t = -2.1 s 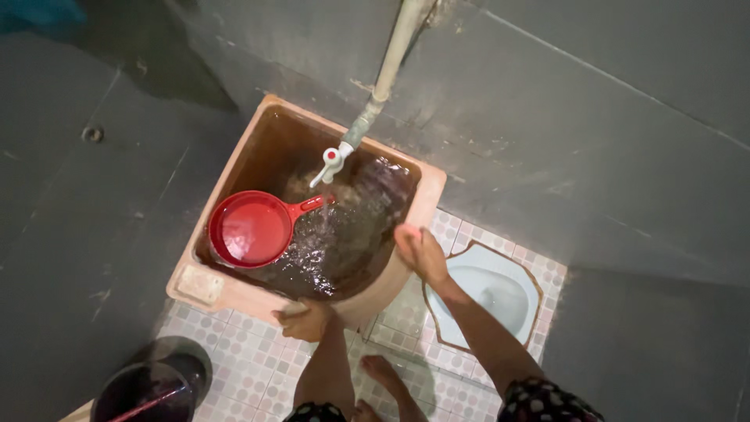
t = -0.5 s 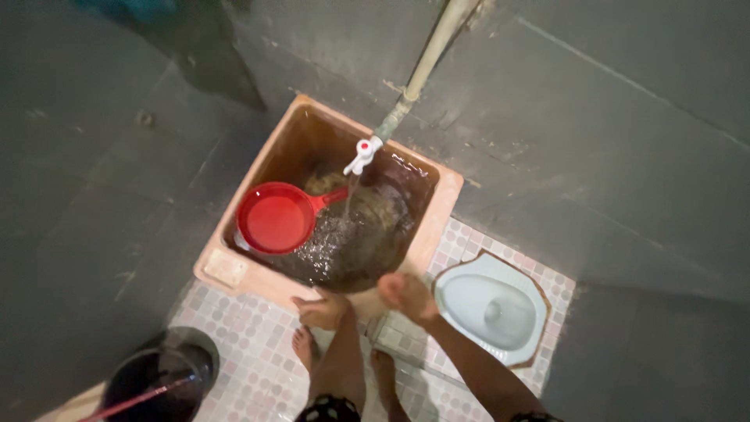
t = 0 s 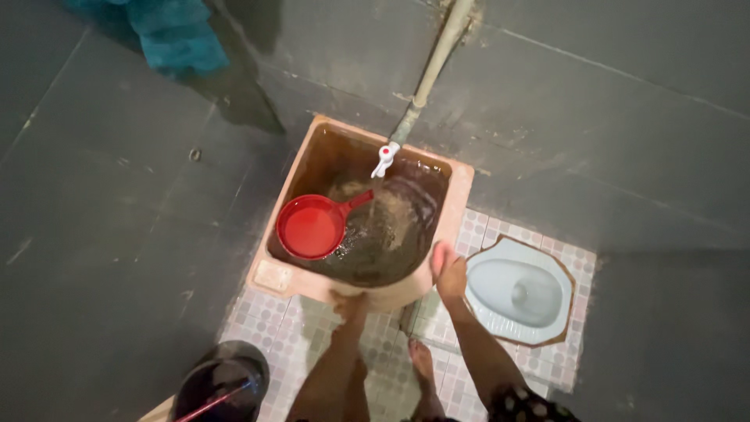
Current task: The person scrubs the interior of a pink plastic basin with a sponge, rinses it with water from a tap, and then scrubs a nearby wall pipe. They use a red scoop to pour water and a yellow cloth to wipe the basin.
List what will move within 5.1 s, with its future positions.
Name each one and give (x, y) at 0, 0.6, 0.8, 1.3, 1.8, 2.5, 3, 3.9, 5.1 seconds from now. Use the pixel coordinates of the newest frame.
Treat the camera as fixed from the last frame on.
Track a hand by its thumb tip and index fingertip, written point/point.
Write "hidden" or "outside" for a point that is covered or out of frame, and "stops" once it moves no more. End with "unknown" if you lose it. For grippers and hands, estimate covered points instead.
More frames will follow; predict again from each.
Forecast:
pink oval sponge: (439, 257) (417, 175) (365, 170) (366, 147) (385, 151) (389, 137) (388, 153) (399, 156) (323, 138)
left hand: (352, 285)/(335, 282) (348, 173)/(357, 167) (345, 162)/(370, 173) (336, 153)/(370, 174) (372, 158)/(379, 164) (376, 184)/(371, 177) (369, 180)/(369, 178) (373, 173)/(368, 176) (315, 115)/(330, 123)
right hand: (434, 255)/(430, 267) (410, 188)/(425, 172) (365, 181)/(374, 161) (368, 154)/(371, 137) (378, 152)/(392, 139) (382, 134)/(389, 122) (379, 152)/(394, 137) (392, 153)/(402, 149) (380, 146)/(379, 122)

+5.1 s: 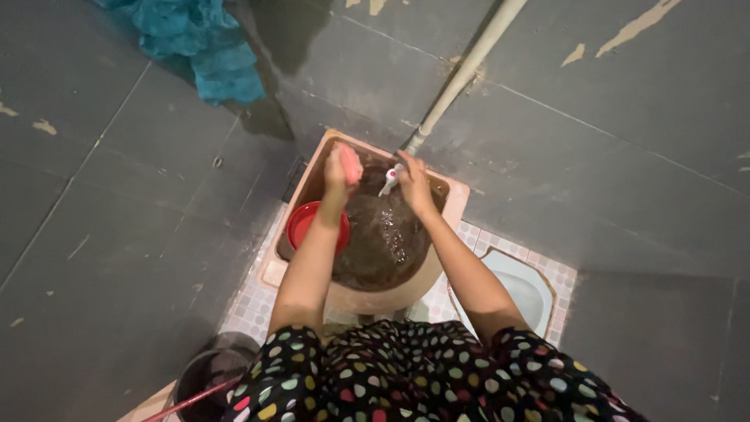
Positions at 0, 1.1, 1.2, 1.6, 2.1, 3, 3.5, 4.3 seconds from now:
pink oval sponge: (349, 164) (381, 183) (389, 175) (389, 173) (373, 174) hidden hidden (394, 201)
left hand: (344, 145)/(355, 152) (384, 178)/(380, 194) (393, 173)/(389, 182) (390, 163)/(392, 184) (373, 164)/(379, 178) (384, 179)/(377, 175) (380, 178)/(383, 185) (387, 186)/(395, 184)
right hand: (398, 173)/(397, 154) (408, 165)/(402, 162) (408, 165)/(402, 162) (401, 169)/(400, 162) (386, 184)/(393, 176) (398, 178)/(395, 172) (388, 180)/(395, 173) (427, 218)/(438, 203)

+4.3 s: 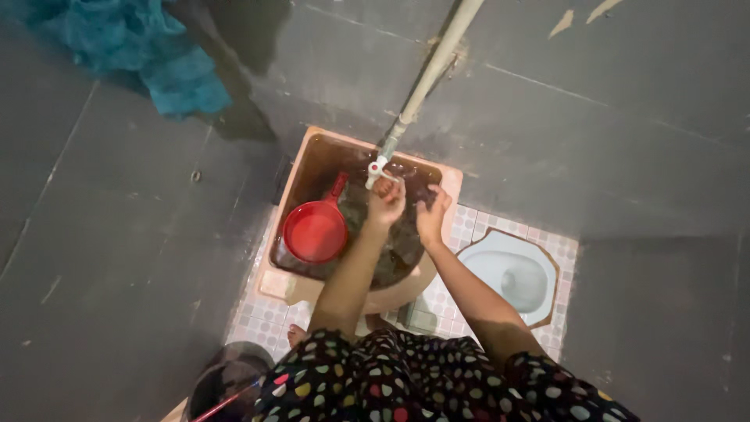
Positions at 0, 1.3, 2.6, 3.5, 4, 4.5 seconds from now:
pink oval sponge: (386, 188) (372, 168) (402, 115) (452, 109) (385, 171) (308, 237)
red plastic water scoop: (315, 231) (315, 231) (315, 231) (315, 231) (315, 231) (333, 222)
left hand: (377, 173)/(384, 170) (368, 151)/(381, 158) (405, 131)/(405, 116) (434, 96)/(426, 77) (379, 151)/(385, 139) (290, 227)/(297, 223)
right hand: (421, 202)/(431, 185) (395, 157)/(394, 150) (393, 155)/(395, 153) (482, 98)/(451, 88) (399, 174)/(397, 160) (341, 191)/(342, 189)

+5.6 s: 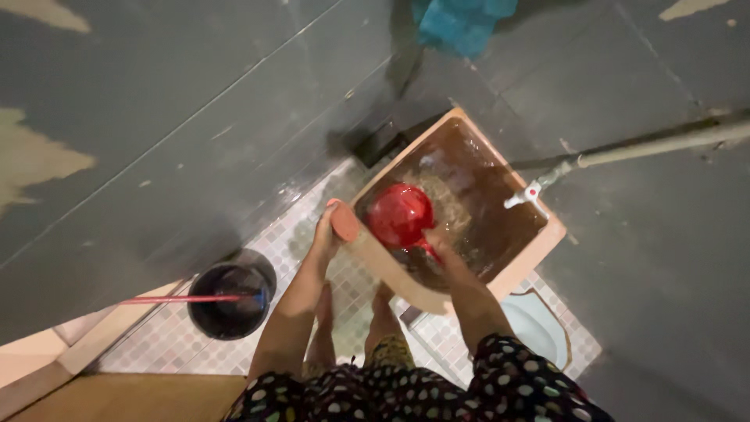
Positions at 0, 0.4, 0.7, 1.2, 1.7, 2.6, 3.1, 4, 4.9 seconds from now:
pink oval sponge: (343, 220) (321, 261) (316, 270) (306, 287) (300, 265) (298, 248) (294, 257) (299, 275) (349, 301)
red plastic water scoop: (401, 216) (411, 234) (397, 245) (326, 274) (454, 249) (439, 136) (465, 237) (352, 272) (411, 308)
left hand: (333, 203)/(342, 202) (310, 240)/(314, 239) (306, 252)/(313, 250) (311, 260)/(309, 265) (292, 246)/(301, 245) (283, 227)/(296, 238) (280, 234)/(294, 246) (290, 250)/(307, 260) (349, 277)/(347, 292)
right hand: (422, 228)/(428, 220) (425, 246)/(440, 238) (413, 259)/(428, 252) (343, 310)/(356, 300) (437, 273)/(451, 271) (435, 164)/(445, 157) (448, 241)/(462, 236) (380, 310)/(382, 299) (409, 340)/(420, 345)

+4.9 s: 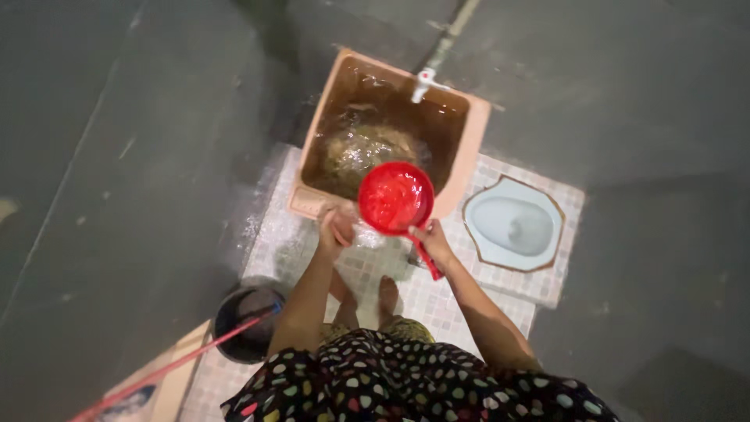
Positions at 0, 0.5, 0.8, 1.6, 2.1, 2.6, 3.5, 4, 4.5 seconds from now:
pink oval sponge: (343, 225) (348, 225) (362, 166) (361, 176) (340, 220) (375, 252) (428, 306) (424, 289) (422, 254)
red plastic water scoop: (396, 199) (400, 214) (402, 152) (420, 148) (401, 167) (467, 166) (439, 211) (454, 147) (432, 171)
left hand: (331, 206)/(337, 219) (365, 211)/(360, 213) (372, 148)/(368, 148) (375, 153)/(374, 155) (345, 196)/(345, 202) (375, 223)/(375, 224) (417, 283)/(417, 280) (406, 270)/(414, 272) (408, 232)/(416, 234)
right hand: (412, 227)/(424, 227) (414, 242)/(417, 243) (414, 171)/(407, 185) (427, 175)/(425, 182) (410, 180)/(417, 177) (495, 186)/(494, 190) (458, 231)/(465, 219) (462, 168)/(467, 168) (458, 194)/(465, 200)

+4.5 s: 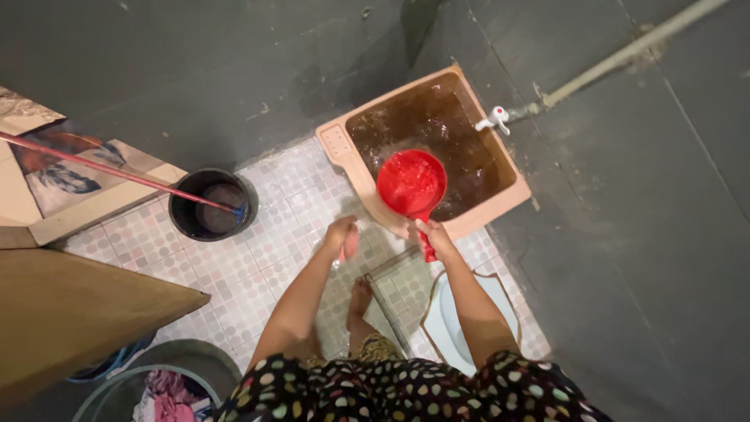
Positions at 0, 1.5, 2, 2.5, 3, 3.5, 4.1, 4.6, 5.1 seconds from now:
pink oval sponge: (349, 243) (318, 339) (344, 335) (369, 317) (372, 293) (399, 286) (404, 298) (397, 298) (388, 298)
red plastic water scoop: (411, 184) (382, 345) (423, 331) (487, 273) (436, 208) (455, 255) (477, 312) (484, 302) (480, 293)
left hand: (354, 215)/(358, 224) (325, 315)/(322, 331) (355, 310)/(352, 325) (375, 293)/(375, 305) (375, 269)/(372, 282) (400, 263)/(402, 273) (412, 276)/(409, 287) (406, 279)/(401, 293) (395, 275)/(393, 291)
right hand: (416, 220)/(418, 229) (379, 352)/(377, 356) (400, 335)/(400, 340) (446, 301)/(456, 293) (426, 227)/(428, 232) (451, 298)/(450, 304) (456, 309)/(455, 315) (473, 310)/(473, 319) (453, 306)/(451, 311)

